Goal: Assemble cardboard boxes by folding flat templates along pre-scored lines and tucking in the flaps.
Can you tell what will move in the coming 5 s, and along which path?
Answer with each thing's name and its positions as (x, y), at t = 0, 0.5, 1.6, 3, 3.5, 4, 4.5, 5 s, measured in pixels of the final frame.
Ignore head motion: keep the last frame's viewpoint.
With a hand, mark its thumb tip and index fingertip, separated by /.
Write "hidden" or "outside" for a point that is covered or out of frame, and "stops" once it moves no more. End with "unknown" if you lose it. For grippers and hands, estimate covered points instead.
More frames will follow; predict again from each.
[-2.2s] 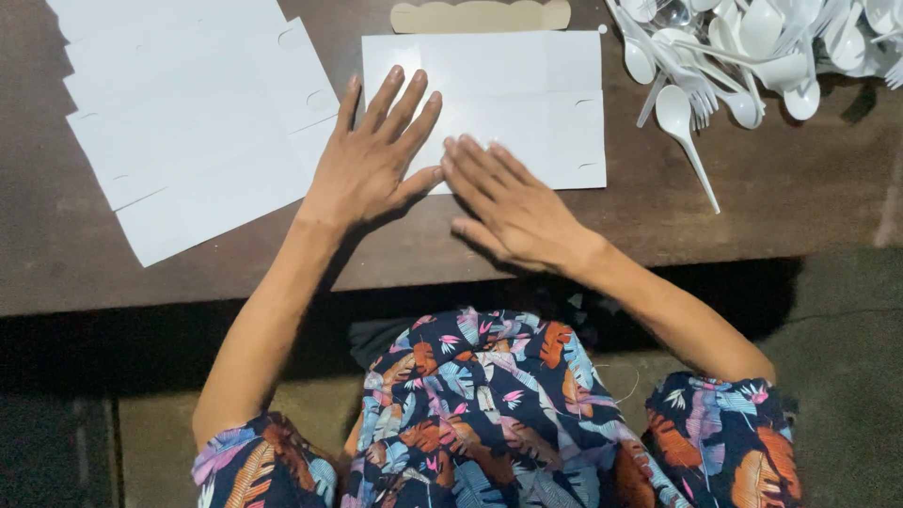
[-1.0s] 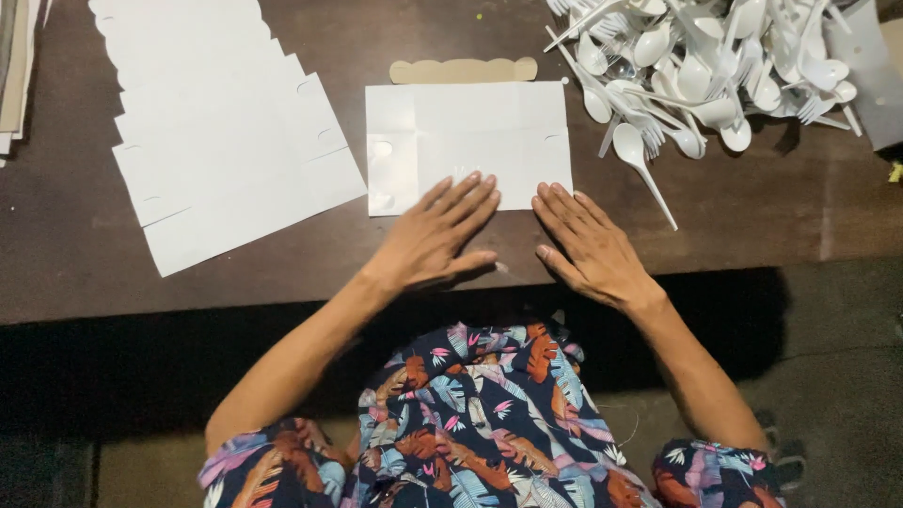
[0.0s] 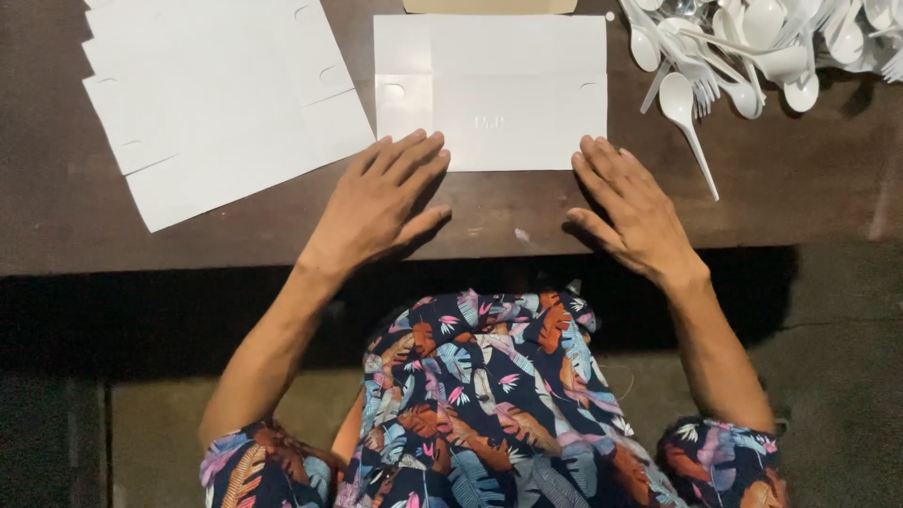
white and tan cardboard box template: (491, 87) (506, 118) (493, 130) (505, 163) (498, 157) stops
left hand: (451, 212)/(452, 157) (464, 183)/(455, 40) (439, 170)/(452, 175) (517, 171)/(520, 92) (485, 190)/(451, 72) (482, 200)/(445, 70) (477, 220)/(453, 75) (471, 221)/(458, 74)
right hand: (568, 214)/(570, 156) (573, 158)/(585, 78) (522, 33)/(533, 25) (524, 151)/(528, 79) (495, 139)/(500, 75) (561, 132)/(571, 72) (493, 147)/(498, 76) (529, 197)/(549, 82)

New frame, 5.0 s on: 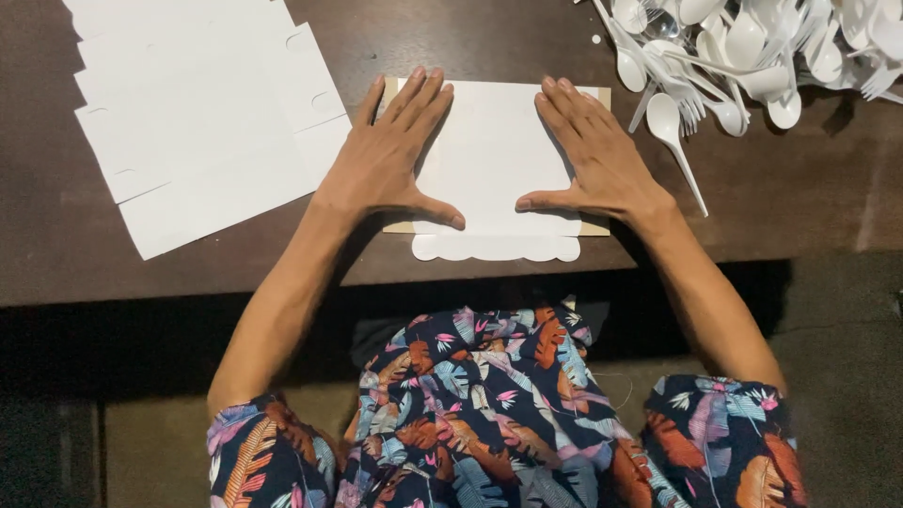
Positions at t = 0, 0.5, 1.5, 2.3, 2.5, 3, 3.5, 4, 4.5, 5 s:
left hand: (466, 231)/(449, 86) (439, 150)/(417, 160) (455, 133)/(410, 54) (468, 129)/(444, 51) (471, 133)/(445, 50) (495, 123)/(453, 55) (460, 126)/(428, 40) (459, 147)/(422, 35) (452, 168)/(414, 35) (447, 143)/(447, 88)
right hand: (523, 206)/(539, 93) (520, 206)/(538, 94) (537, 83)/(547, 29) (459, 104)/(462, 48) (422, 109)/(430, 40) (516, 107)/(523, 54) (523, 111)/(525, 56) (444, 119)/(435, 62) (519, 122)/(540, 46) (519, 153)/(517, 100)

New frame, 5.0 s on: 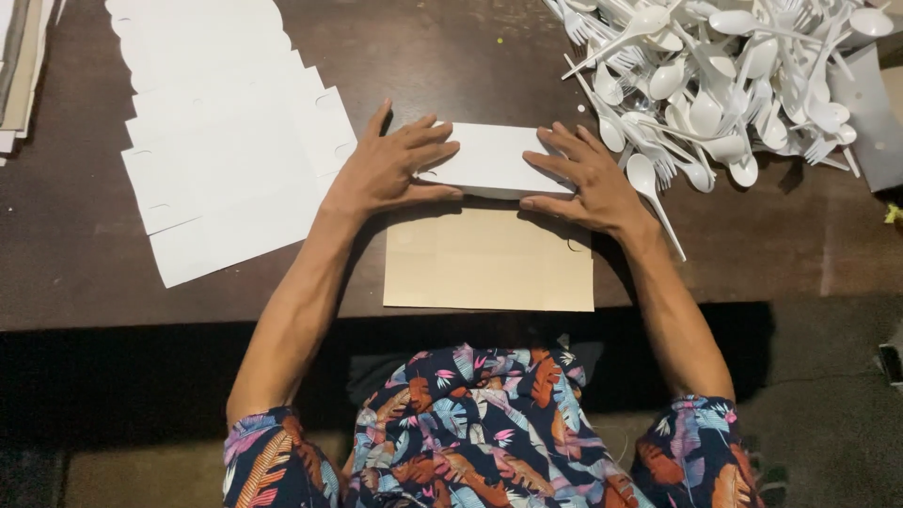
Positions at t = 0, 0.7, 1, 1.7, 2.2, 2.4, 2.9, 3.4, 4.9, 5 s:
left hand: (461, 195)/(461, 148) (448, 100)/(431, 89) (471, 141)/(457, 93) (479, 140)/(462, 92) (521, 136)/(525, 87) (504, 139)/(501, 93) (451, 142)/(431, 88) (448, 139)/(426, 85) (448, 111)/(418, 57) (421, 87)/(413, 48)
right hand: (525, 206)/(523, 161) (505, 118)/(511, 92) (492, 125)/(508, 85) (481, 132)/(496, 81) (521, 131)/(517, 88) (517, 130)/(518, 87) (489, 136)/(498, 90) (519, 128)/(526, 87) (469, 108)/(480, 84) (470, 110)/(480, 85)

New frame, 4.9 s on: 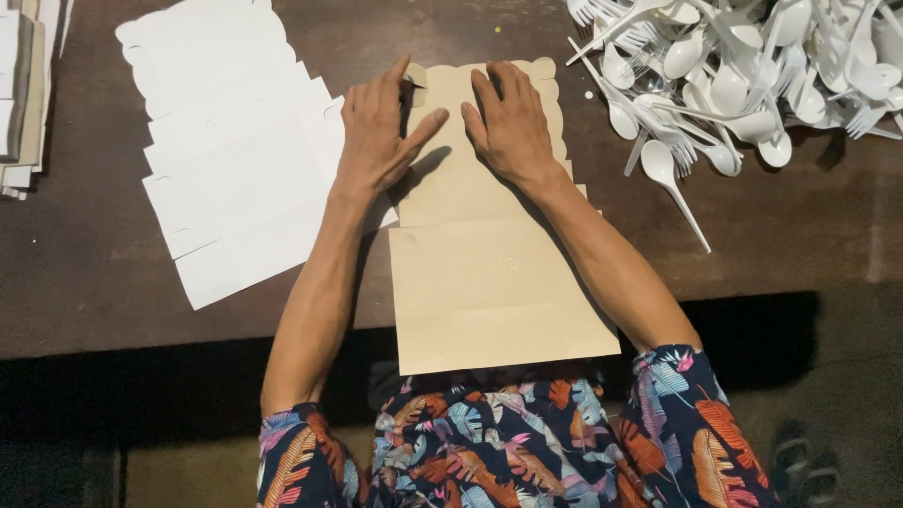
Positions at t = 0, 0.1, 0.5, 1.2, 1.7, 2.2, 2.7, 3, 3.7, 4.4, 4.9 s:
left hand: (441, 114)/(407, 58) (410, 91)/(401, 50) (433, 112)/(390, 42) (447, 113)/(417, 32) (456, 127)/(440, 73) (437, 69)/(404, 28) (446, 156)/(412, 88) (424, 64)/(379, 24) (452, 162)/(396, 98) (446, 157)/(436, 106) (385, 216)/(394, 176)
right hand: (466, 106)/(475, 79) (467, 108)/(475, 81) (466, 106)/(475, 80) (469, 107)/(450, 68) (453, 105)/(444, 68) stops

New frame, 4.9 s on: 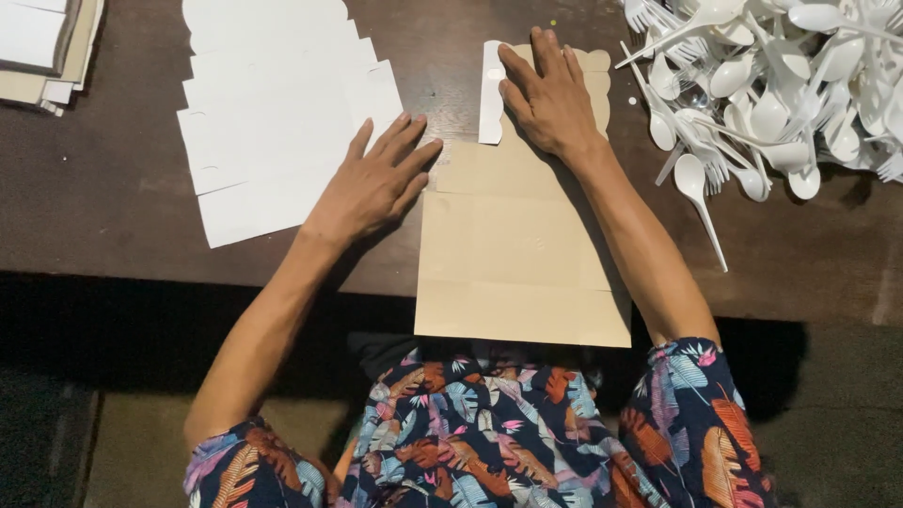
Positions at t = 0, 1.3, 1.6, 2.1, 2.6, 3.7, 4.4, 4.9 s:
white and tan cardboard box template: (525, 198) (528, 162) (529, 162) (528, 163) (531, 162) (541, 163) stops
left hand: (425, 179)/(440, 141) (457, 121)/(455, 112) (447, 97)/(453, 68) (493, 143)/(494, 106) (453, 143)/(421, 148) (486, 129)/(471, 70) (502, 163)/(477, 97) (515, 253)/(484, 152)
right hand: (505, 84)/(502, 48) (485, 114)/(488, 80) (488, 111)/(493, 90) (494, 158)/(494, 142) (481, 188)/(494, 143) (499, 175)/(491, 140) stops

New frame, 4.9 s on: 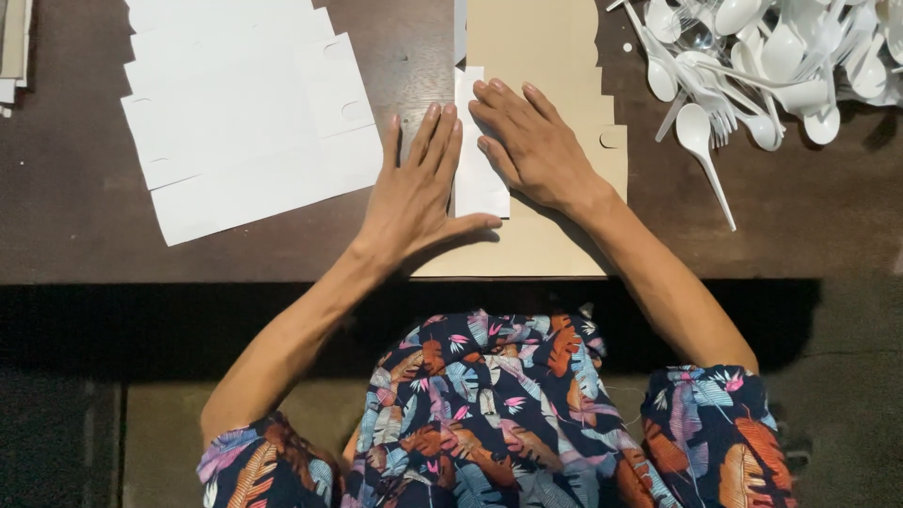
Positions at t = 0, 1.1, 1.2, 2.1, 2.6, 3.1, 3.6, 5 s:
white and tan cardboard box template: (529, 124) (532, 129) (530, 128) (531, 133) (535, 124) (536, 122) (532, 122) (521, 148)
left hand: (502, 224)/(461, 116) (504, 268)/(465, 164) (502, 287)/(461, 183) (474, 240)/(474, 211) (466, 183)/(463, 153) (470, 269)/(464, 169) (466, 247)/(457, 150) (599, 44)/(526, 1)
right hand: (483, 141)/(470, 104) (485, 142)/(473, 104) (484, 141)/(473, 102) (488, 152)/(479, 135) (487, 225)/(480, 144) (487, 223)/(481, 142) (484, 222)/(477, 141) outside

